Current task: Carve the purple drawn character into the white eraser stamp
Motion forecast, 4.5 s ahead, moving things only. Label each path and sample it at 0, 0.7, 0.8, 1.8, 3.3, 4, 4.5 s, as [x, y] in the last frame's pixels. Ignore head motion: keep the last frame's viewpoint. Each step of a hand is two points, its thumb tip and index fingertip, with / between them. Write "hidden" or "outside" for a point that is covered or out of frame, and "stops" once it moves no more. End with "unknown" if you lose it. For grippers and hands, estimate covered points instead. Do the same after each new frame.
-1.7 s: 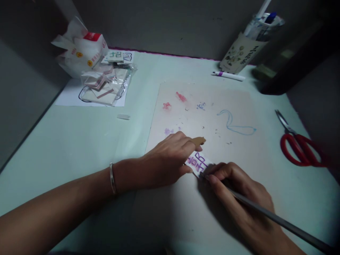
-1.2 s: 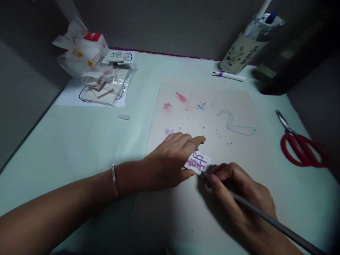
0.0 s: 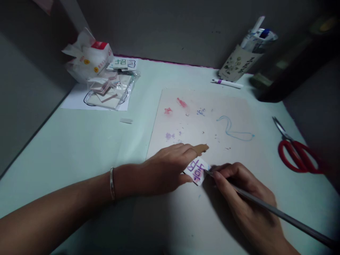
silver craft knife: [259, 202] [252, 209] [252, 208] [239, 212] [236, 214] [236, 215] [238, 212]
left hand: [191, 178]/[208, 149] [198, 179]/[203, 148] [197, 180]/[203, 149] [196, 185]/[202, 148] [191, 181]/[200, 151] stops
right hand: [215, 172]/[217, 181] [212, 175]/[214, 183] [213, 174]/[215, 184] [213, 180]/[210, 188] [212, 182]/[209, 189] [211, 181]/[208, 189] [214, 182]/[212, 190]

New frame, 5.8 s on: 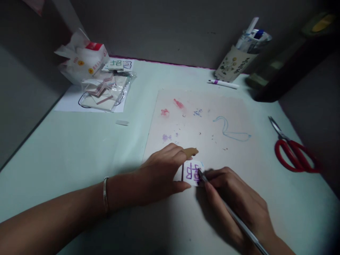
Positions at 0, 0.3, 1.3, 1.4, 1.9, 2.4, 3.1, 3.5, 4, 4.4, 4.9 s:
silver craft knife: [237, 218] [237, 218] [248, 215] [247, 216] [240, 217] [241, 213] [249, 211] [249, 212] stops
right hand: [211, 186]/[207, 193] [209, 185]/[207, 192] [212, 184]/[214, 189] [211, 185]/[215, 190] [210, 185]/[209, 192] [214, 180]/[215, 185] [215, 178]/[214, 179] [213, 183]/[213, 187] [211, 183]/[212, 188] [210, 182]/[211, 188] [212, 184]/[212, 188]

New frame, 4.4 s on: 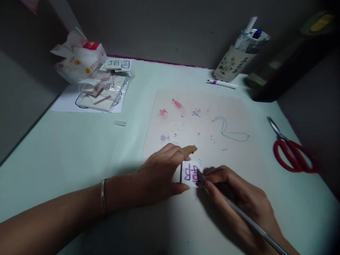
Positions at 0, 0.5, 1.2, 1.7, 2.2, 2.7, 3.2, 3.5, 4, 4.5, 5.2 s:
silver craft knife: [244, 216] [244, 214] [244, 215] [242, 213] [241, 213] [245, 212] [239, 212] [239, 213] [252, 194] [253, 206] [253, 207]
right hand: [207, 183]/[209, 190] [210, 185]/[210, 189] [206, 183]/[208, 188] [206, 182]/[207, 189] [206, 183]/[208, 188] [204, 180]/[209, 188] [203, 182]/[207, 188] [203, 182]/[206, 189] [208, 170]/[211, 177] [209, 178]/[211, 183] [208, 177]/[209, 182]

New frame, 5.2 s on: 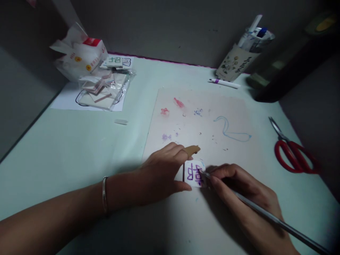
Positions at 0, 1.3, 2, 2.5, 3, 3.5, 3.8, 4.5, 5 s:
white eraser stamp with purple character: [194, 174] [195, 174] [194, 174] [194, 174] [195, 174] [198, 175] [198, 177] [198, 177] [198, 180]
silver craft knife: [258, 208] [255, 213] [254, 213] [259, 205] [257, 186] [264, 191] [270, 194] [264, 201] [265, 202]
left hand: [190, 189]/[198, 149] [189, 187]/[199, 150] [190, 185]/[199, 149] [190, 186]/[200, 149] [189, 187]/[199, 151] [186, 176]/[204, 146] [190, 171]/[212, 147] [194, 170]/[214, 151] [203, 166]/[228, 156]
right hand: [211, 177]/[212, 182] [209, 179]/[212, 186] [208, 179]/[211, 187] [210, 174]/[213, 182] [214, 166]/[216, 175] [217, 166]/[218, 174] [220, 168]/[221, 176] [215, 176]/[217, 180] [216, 175]/[218, 182]

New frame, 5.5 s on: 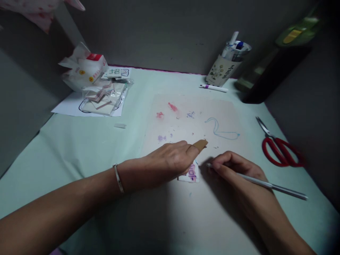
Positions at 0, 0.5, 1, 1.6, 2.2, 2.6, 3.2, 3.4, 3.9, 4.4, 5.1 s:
white eraser stamp with purple character: [189, 172] [188, 170] [188, 170] [189, 169] [189, 170] [189, 169] [187, 163] [189, 161] stops
silver craft knife: [252, 181] [253, 179] [252, 166] [251, 172] [247, 170] [247, 168] [248, 172] [251, 176] [245, 186] [241, 186] [238, 188]
left hand: [185, 160]/[205, 144] [129, 138]/[135, 119] [145, 148]/[143, 109] [181, 177]/[192, 144] [176, 174]/[192, 145] [185, 181]/[193, 143] [188, 180]/[190, 136] [180, 169]/[193, 142] [179, 169]/[190, 142] stops
right hand: [210, 161]/[215, 167] [215, 160]/[213, 155] [218, 158]/[210, 156] [212, 159]/[215, 163] [211, 160]/[211, 163] [211, 159]/[213, 166] [211, 162]/[210, 163] [208, 164]/[208, 167] [201, 170]/[203, 174] [199, 170]/[201, 176] [197, 171]/[200, 176]

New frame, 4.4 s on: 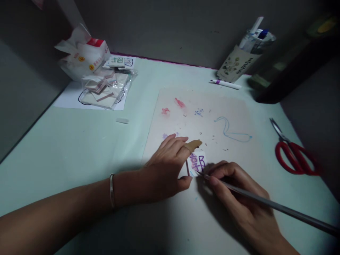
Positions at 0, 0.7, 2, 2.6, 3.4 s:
silver craft knife: [264, 201] [260, 204] [257, 212] [255, 215] [258, 201]
left hand: [187, 172]/[200, 144] [186, 173]/[199, 145] [185, 170]/[201, 147] [185, 170]/[203, 150] [186, 174]/[204, 150]
right hand: [210, 177]/[213, 183] [208, 177]/[211, 183] [212, 183]/[212, 188] [211, 184]/[209, 187] [208, 181]/[211, 185]

